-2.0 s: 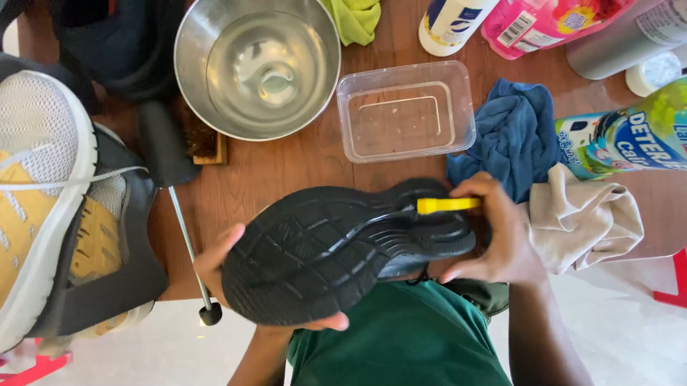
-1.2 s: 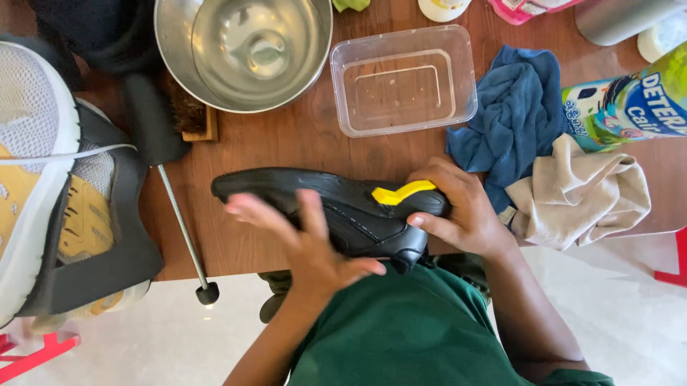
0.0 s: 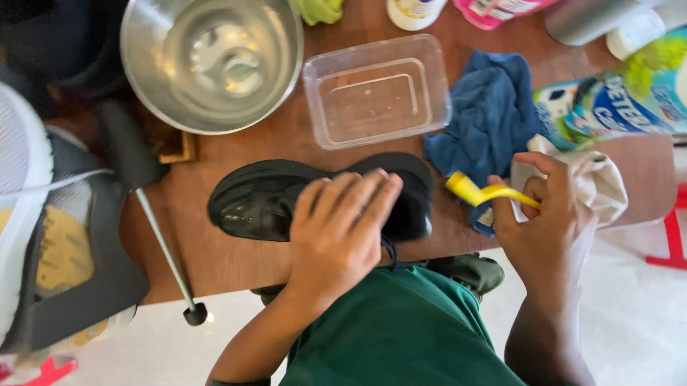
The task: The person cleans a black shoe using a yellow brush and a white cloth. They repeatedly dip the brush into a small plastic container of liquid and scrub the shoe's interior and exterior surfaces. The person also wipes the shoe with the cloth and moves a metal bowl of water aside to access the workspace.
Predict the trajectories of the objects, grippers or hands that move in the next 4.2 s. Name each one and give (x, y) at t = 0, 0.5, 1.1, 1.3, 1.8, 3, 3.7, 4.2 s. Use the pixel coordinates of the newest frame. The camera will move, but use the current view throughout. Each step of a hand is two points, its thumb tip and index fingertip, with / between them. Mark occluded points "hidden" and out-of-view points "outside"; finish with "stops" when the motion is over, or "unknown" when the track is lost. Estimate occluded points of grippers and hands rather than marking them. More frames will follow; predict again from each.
black shoe: (317, 200) (318, 185) stops
yellow brush: (494, 192) (524, 219) (604, 308) (595, 286) (532, 287) (592, 159) (603, 169) (571, 181)
off-white cloth: (580, 184) (588, 182) (510, 252) (471, 248) (450, 227) (483, 171) (467, 180) (467, 184)
left hand: (375, 199)/(395, 179) (448, 235)/(460, 212) (504, 261)/(491, 207) (453, 267)/(439, 207) (468, 364)/(457, 223) (244, 35)/(242, 48) (252, 36)/(252, 65) (459, 198)/(473, 128)
right hand: (493, 183)/(522, 161) (534, 183)/(550, 202) (525, 253)/(520, 240) (528, 228)/(512, 216) (454, 248)/(463, 225) (490, 122)/(520, 153) (526, 173)/(532, 171) (499, 184)/(465, 183)

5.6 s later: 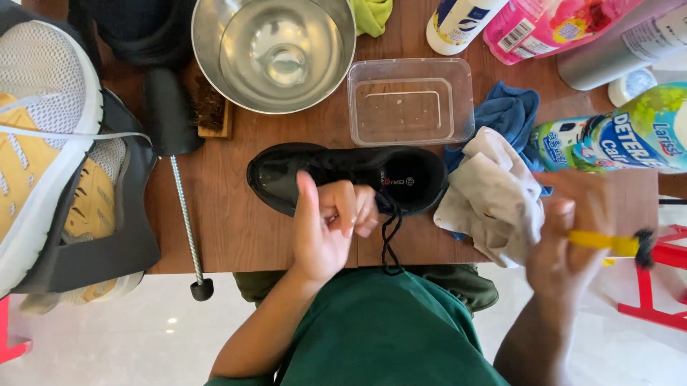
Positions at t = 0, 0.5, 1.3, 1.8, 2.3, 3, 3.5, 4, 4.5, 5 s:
black shoe: (346, 177) (346, 177) (346, 177) (346, 177) (351, 171) (380, 211) (354, 176) (353, 186) (360, 231) (359, 238)
yellow brush: (601, 241) (485, 214) (468, 85) (469, 109) (467, 116) (484, 122) (447, 158) (460, 125) (467, 127) (465, 113)
left hand: (303, 184)/(347, 232) (345, 226)/(343, 220) (341, 189)/(340, 185) (357, 179)/(346, 165) (379, 195)/(360, 171) (368, 198)/(374, 183) (386, 205)/(391, 195) (375, 211)/(367, 201) (368, 257)/(365, 278) (358, 270)/(358, 291)
right hand: (560, 196)/(535, 177) (473, 207)/(482, 232) (462, 113)/(466, 113) (468, 118)/(472, 124) (475, 112)/(468, 113) (500, 124)/(484, 121) (475, 137)/(458, 146) (478, 129)/(466, 134) (484, 124)/(477, 131) (487, 119)/(478, 117)

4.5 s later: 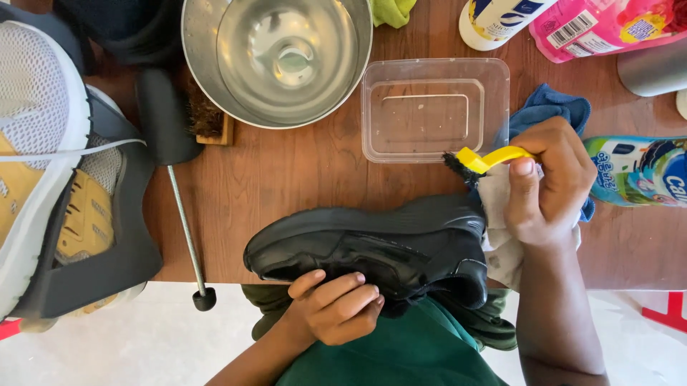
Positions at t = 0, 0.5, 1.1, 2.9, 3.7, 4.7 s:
black shoe: (367, 252) (366, 258) (385, 298) (356, 294) (366, 212) (370, 206)
yellow brush: (499, 155) (499, 138) (580, 176) (597, 182) (499, 103) (506, 107)
left hand: (372, 292)/(369, 312) (361, 304)/(360, 323) (349, 370)/(365, 352) (334, 344)/(329, 368) (400, 258)/(390, 264) (423, 252)/(405, 225)
right hand: (521, 159)/(510, 158) (525, 152)/(513, 142) (522, 216)/(519, 246) (560, 283)/(531, 223) (503, 97)/(530, 103) (523, 103)/(547, 108)

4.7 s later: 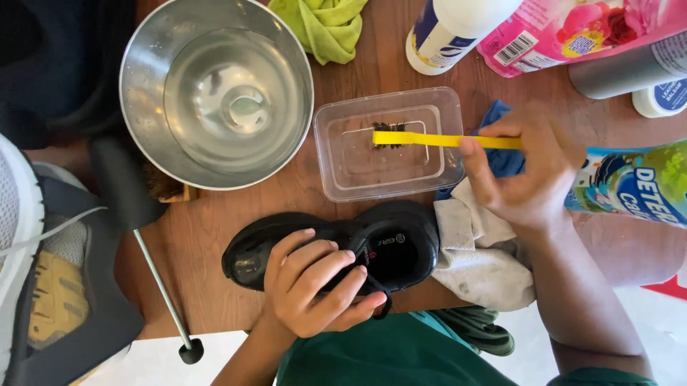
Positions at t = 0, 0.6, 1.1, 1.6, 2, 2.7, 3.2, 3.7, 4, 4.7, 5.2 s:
black shoe: (335, 247) (330, 258) (330, 258) (330, 258) (332, 256) (321, 254) (322, 255) (321, 256) (318, 258) (317, 260) (322, 258)
yellow brush: (451, 140) (448, 140) (452, 131) (451, 141) (457, 232) (383, 264) (386, 266) (389, 268) (366, 267) (377, 272) (386, 276)
left hand: (383, 300)/(364, 272) (350, 333)/(334, 321) (394, 282)/(357, 261) (355, 287)/(355, 270) (330, 262)/(352, 269) (369, 288)/(353, 259) (372, 272)/(338, 241) (366, 294)/(331, 239) (358, 300)/(329, 241) (358, 294)/(328, 239) (362, 301)/(326, 237)
right hand: (464, 138)/(491, 137) (466, 127)/(484, 138) (471, 119)/(498, 136) (475, 127)/(495, 140) (477, 199)/(512, 217) (424, 276)/(389, 270) (387, 270)/(359, 258) (400, 263)/(355, 264) (408, 275)/(360, 261) (411, 281)/(382, 268) (432, 279)/(405, 284)

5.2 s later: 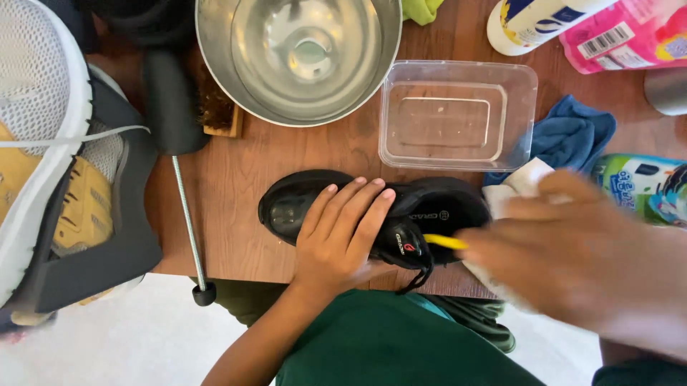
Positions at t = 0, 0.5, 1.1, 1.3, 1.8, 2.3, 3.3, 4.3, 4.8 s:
black shoe: (374, 217) (374, 219) (371, 219) (371, 217) (370, 218) (372, 216) (381, 210) (357, 224) (359, 228)
yellow brush: (445, 242) (446, 232) (446, 221) (416, 222) (458, 224) (443, 226) (474, 211) (429, 273) (412, 272)
left hand: (418, 262)/(388, 193) (421, 269)/(392, 197) (415, 267)/(390, 200) (416, 267)/(391, 205) (413, 265)/(392, 202) (430, 260)/(414, 223) (436, 261)/(394, 228) (403, 239)/(375, 250) (414, 284)/(373, 252)
right hand: (497, 251)/(467, 252) (439, 252)/(447, 262) (527, 235)/(470, 224) (454, 234)/(420, 223) (491, 226)/(496, 227) (473, 233)/(495, 254) (498, 193)/(522, 202) (411, 309)/(435, 319) (392, 292)/(398, 311)

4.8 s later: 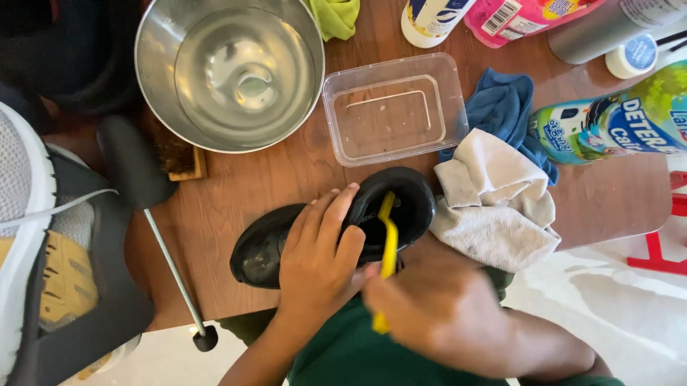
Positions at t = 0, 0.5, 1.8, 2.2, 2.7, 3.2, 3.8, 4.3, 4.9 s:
black shoe: (335, 231) (341, 219) (348, 222) stops
yellow brush: (389, 255) (444, 272) (443, 230) stops
metal bowl: (230, 60) (230, 60) (230, 62) (232, 51) (268, 12) outside outside outside (260, 5)
clear plastic container: (395, 109) (395, 109) (395, 109) (395, 109) (395, 109) (395, 109) (384, 122) (338, 129) (332, 124)
left hand: (390, 262)/(350, 247) (367, 228)/(364, 242) (201, 125)/(156, 92) (206, 135)/(148, 88) (234, 86)/(174, 34) (289, 118)/(287, 146) (323, 149)/(300, 175) (278, 147)/(255, 180) (233, 81)/(218, 90)
right hand: (374, 277)/(384, 293) (449, 298)/(475, 308) (289, 30)/(313, 9) (313, 11)/(318, 8) outside outside outside outside outside

